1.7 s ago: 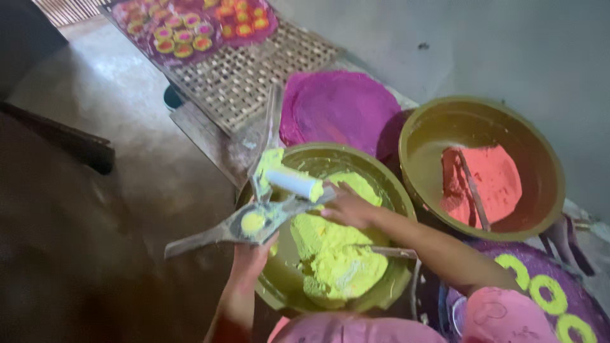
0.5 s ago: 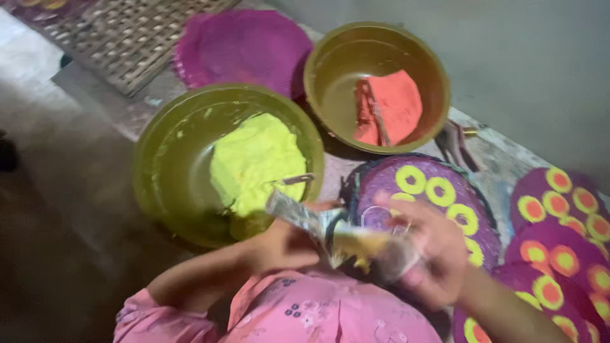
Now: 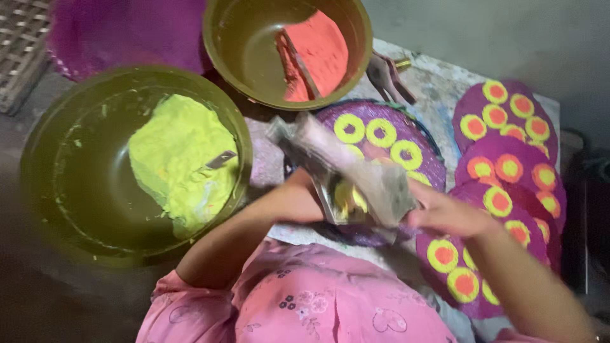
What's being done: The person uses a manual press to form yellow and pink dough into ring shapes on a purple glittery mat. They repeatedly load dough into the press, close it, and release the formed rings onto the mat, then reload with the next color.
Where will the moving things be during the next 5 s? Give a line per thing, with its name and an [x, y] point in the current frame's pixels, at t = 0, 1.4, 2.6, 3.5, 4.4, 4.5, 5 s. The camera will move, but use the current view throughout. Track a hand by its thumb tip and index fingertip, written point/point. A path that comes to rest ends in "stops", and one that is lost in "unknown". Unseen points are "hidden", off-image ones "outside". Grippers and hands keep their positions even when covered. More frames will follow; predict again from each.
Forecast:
grey wooden dough press with yellow residue: [353, 181] [350, 185] [381, 195] [448, 96] [422, 81] stops
pink-stained wooden dough press: [389, 78] [389, 78] [389, 78] [389, 78] [382, 72] [379, 72] [437, 48]
thin metal ring mold: [314, 181] [314, 181] [314, 181] [270, 212] stops
left hand: [358, 212]/[363, 182] [280, 125]/[291, 130] [315, 152]/[332, 142] [279, 231]/[259, 194] [286, 206]/[256, 168] [284, 207]/[255, 169] [292, 198]/[293, 183]
right hand: [406, 220]/[372, 175] [384, 203]/[377, 231] [421, 214]/[416, 239] [440, 123]/[444, 130] [383, 82]/[395, 71] [388, 77]/[396, 70] [433, 76]/[420, 90]

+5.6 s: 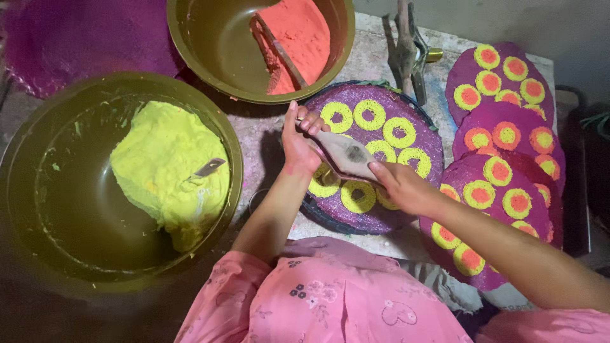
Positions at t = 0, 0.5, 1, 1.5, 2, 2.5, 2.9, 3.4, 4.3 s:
pink-stained wooden dough press: [345, 155] [341, 153] [362, 127] [352, 125] [299, 261] [243, 249] [206, 126] [193, 6] [192, 10]
pink-stained spatula: [280, 52] [280, 52] [280, 52] [280, 52] [280, 52] [280, 52] [273, 47] [289, 55] [284, 72]
left hand: [290, 103]/[298, 119] [292, 100]/[297, 117] [316, 67]/[319, 87] [305, 62]/[310, 80] [288, 261]/[289, 254] [196, 252]/[211, 242] [185, 156]/[207, 156] [215, 38]/[213, 26] [221, 30]/[200, 1]
right hand: [373, 163]/[368, 175] [367, 163]/[366, 175] [386, 136]/[389, 151] [373, 135]/[372, 146] [333, 258]/[312, 196] [302, 249]/[314, 231] [289, 81]/[272, 68] [289, 54]/[291, 40] [270, 66]/[270, 64]

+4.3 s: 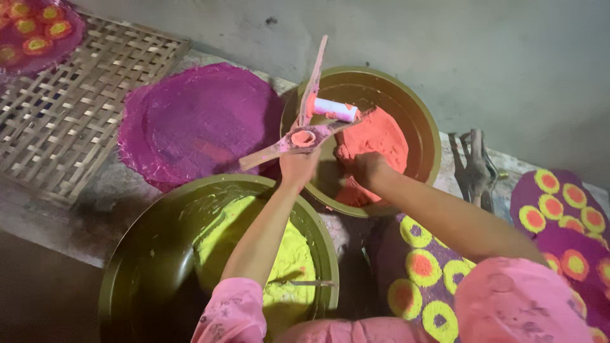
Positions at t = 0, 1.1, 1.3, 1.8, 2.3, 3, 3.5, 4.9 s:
pink-stained wooden dough press: [305, 131] [318, 134] [322, 144] [311, 164] [319, 175] [299, 172] [309, 175] [256, 107]
pink-stained spatula: [347, 166] [396, 133] [388, 156] [346, 181] [343, 183] [337, 186] hidden hidden
left hand: [320, 144]/[306, 119] [337, 144]/[317, 122] [343, 157]/[336, 126] [319, 172]/[315, 155] [324, 190]/[324, 162] [313, 176]/[306, 146] [315, 179]/[322, 155] [275, 129]/[275, 118]
right hand: [348, 170]/[346, 167] [437, 161]/[417, 140] [426, 167]/[410, 154] [400, 207]/[380, 186] [358, 206]/[351, 189] [388, 209]/[369, 188] [345, 200]/[341, 189] [362, 173]/[354, 153]

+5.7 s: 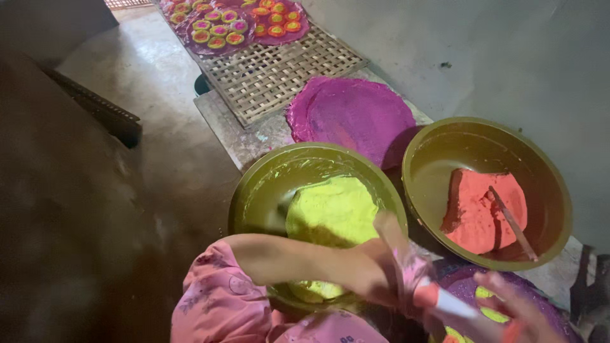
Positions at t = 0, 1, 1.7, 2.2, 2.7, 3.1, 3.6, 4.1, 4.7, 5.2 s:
pink-stained wooden dough press: [424, 291] outside outside outside outside outside outside outside outside outside
purple glittery mat with dough rings: [496, 310] [496, 310] [496, 310] [496, 310] [496, 310] [496, 310] [496, 310] outside outside outside
round dark-rimmed tray: [494, 312] [494, 312] [494, 312] [494, 312] [494, 312] [494, 312] [494, 312] outside outside outside
left hand: [413, 305]/[415, 293] outside/[395, 318] outside [498, 333]/[521, 332] [472, 306]/[485, 317] outside outside outside/[441, 332] [436, 321]/[446, 291] outside
right hand: [487, 315]/[498, 285] outside outside outside outside outside outside outside outside outside

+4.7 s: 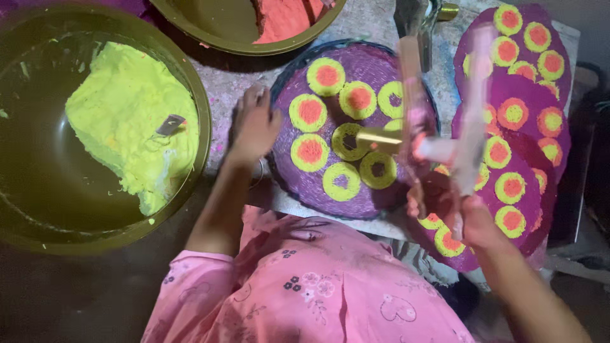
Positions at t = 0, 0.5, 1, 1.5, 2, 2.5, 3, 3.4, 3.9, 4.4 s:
pink-stained wooden dough press: [438, 148] [389, 174] [380, 165] [395, 129] [385, 128] [416, 171] [422, 160] [449, 142] [437, 133] [434, 99]
left hand: [282, 110]/[274, 77] [312, 91]/[337, 103] [302, 85]/[325, 103] [324, 41]/[341, 55] [321, 38]/[341, 56] [361, 85]/[374, 98] [358, 61]/[393, 78] [400, 46]/[417, 70] [396, 44]/[413, 69] [399, 3]/[412, 30]
right hand: [475, 196]/[413, 179] [420, 195]/[401, 218] [404, 190]/[395, 215] [424, 149]/[412, 178] [411, 150]/[400, 174] [442, 194]/[428, 221] [450, 183]/[426, 202] [481, 164]/[456, 189] [468, 155]/[449, 179] [464, 119]/[451, 138]

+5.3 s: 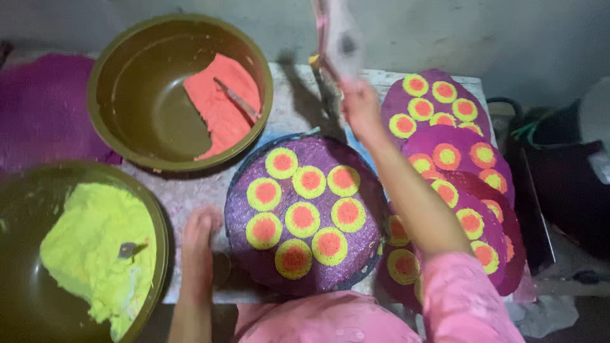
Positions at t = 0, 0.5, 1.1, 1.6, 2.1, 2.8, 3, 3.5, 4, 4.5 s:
grey wooden dough press with yellow residue: [329, 95] [329, 95] [329, 95] [329, 95] [329, 95] [329, 95] [329, 95] [329, 95] [334, 82] [366, 86]
pink-stained wooden dough press: [340, 43] [291, 102] stops
purple glittery mat with dough rings: [305, 212] [305, 212] [306, 223] [307, 223] [308, 216] [429, 158] [430, 138] [410, 139] stops
left hand: [204, 216]/[215, 209] [218, 265]/[218, 254] [233, 234]/[226, 215] [235, 228]/[232, 223] [242, 215]/[235, 211] [377, 121]/[369, 123] [385, 109]/[376, 110] [309, 132]/[308, 127] [211, 268]/[202, 249] [211, 262]/[201, 258]
right hand: [343, 80]/[341, 92] [291, 119]/[304, 103] [378, 210]/[386, 199] [377, 200]/[385, 196] [375, 185]/[378, 184] [513, 126]/[516, 125] [511, 108]/[512, 108] [419, 104]/[422, 102] [319, 113]/[346, 97] [350, 113]/[345, 113]

